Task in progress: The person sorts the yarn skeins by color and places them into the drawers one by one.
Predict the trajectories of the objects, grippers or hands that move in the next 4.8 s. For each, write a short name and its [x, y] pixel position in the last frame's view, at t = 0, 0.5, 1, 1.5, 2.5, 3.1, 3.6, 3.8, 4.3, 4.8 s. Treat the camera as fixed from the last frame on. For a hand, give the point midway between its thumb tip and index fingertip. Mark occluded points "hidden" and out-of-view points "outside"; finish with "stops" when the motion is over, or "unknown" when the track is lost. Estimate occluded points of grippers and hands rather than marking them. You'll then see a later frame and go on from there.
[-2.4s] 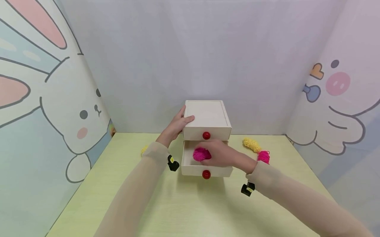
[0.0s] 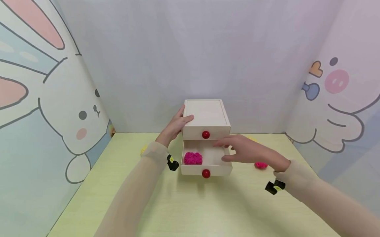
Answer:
hot pink yarn skein: [261, 165] [261, 165] [261, 165] [263, 161] [262, 162] [255, 157] [244, 150] [237, 150] [222, 152] [212, 154]
right hand: [218, 155] [252, 152] [264, 159] [263, 164] [262, 168] [254, 162] [243, 154] [235, 155] [219, 155] [210, 159]

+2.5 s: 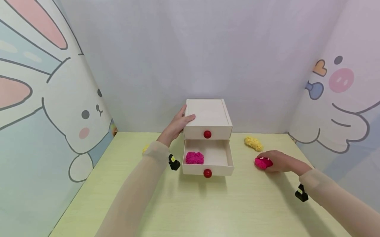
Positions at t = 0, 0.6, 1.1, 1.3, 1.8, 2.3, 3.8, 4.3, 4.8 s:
hot pink yarn skein: [264, 163] [257, 157] [246, 150] [239, 150] [223, 152] [214, 154] [215, 159] stops
right hand: [264, 168] [256, 162] [245, 154] [237, 155] [220, 155] [212, 158] [213, 158] [228, 150] [238, 158]

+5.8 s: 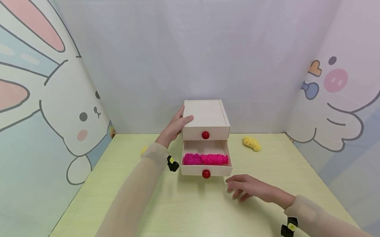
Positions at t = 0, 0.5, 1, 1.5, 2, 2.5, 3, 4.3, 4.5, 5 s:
white drawer with red knob: [207, 170] [207, 170] [207, 170] [206, 169] [206, 168] [207, 168] [207, 166] [205, 150] [205, 149] [205, 146]
right hand: [229, 186] [215, 189] [206, 180] [202, 177] [203, 176] [204, 176] [204, 172] [202, 156] [202, 153] [202, 150]

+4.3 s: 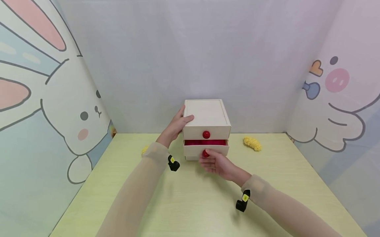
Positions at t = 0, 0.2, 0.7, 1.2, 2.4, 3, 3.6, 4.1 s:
white drawer with red knob: [195, 159] [195, 159] [195, 159] [195, 159] [195, 159] [195, 159] [195, 159] [204, 155]
right hand: [203, 155] [203, 153] [202, 150] [202, 149] [206, 150] [213, 157] [209, 160] [203, 160]

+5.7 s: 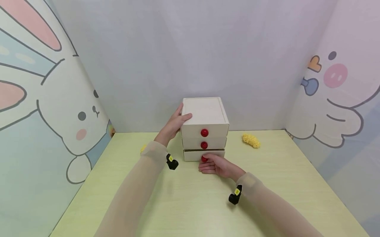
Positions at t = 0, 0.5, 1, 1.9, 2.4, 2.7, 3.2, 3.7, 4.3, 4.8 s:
white drawer with red knob: [204, 156] [204, 158] [204, 161] [205, 164] [205, 167] [205, 167] [205, 172] [205, 176] [206, 181] [205, 182]
right hand: [202, 162] [202, 165] [202, 166] [202, 170] [202, 173] [202, 174] [202, 178] [203, 182] [203, 187] [202, 189]

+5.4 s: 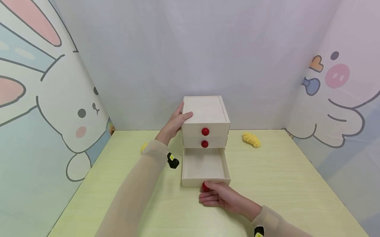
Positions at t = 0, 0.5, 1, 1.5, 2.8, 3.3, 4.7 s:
yellow yarn skein: [252, 140] [252, 140] [252, 140] [252, 140] [252, 140] [251, 138] [243, 146]
right hand: [202, 190] [207, 195] [231, 186] [250, 167] [256, 138] [255, 139] [245, 148]

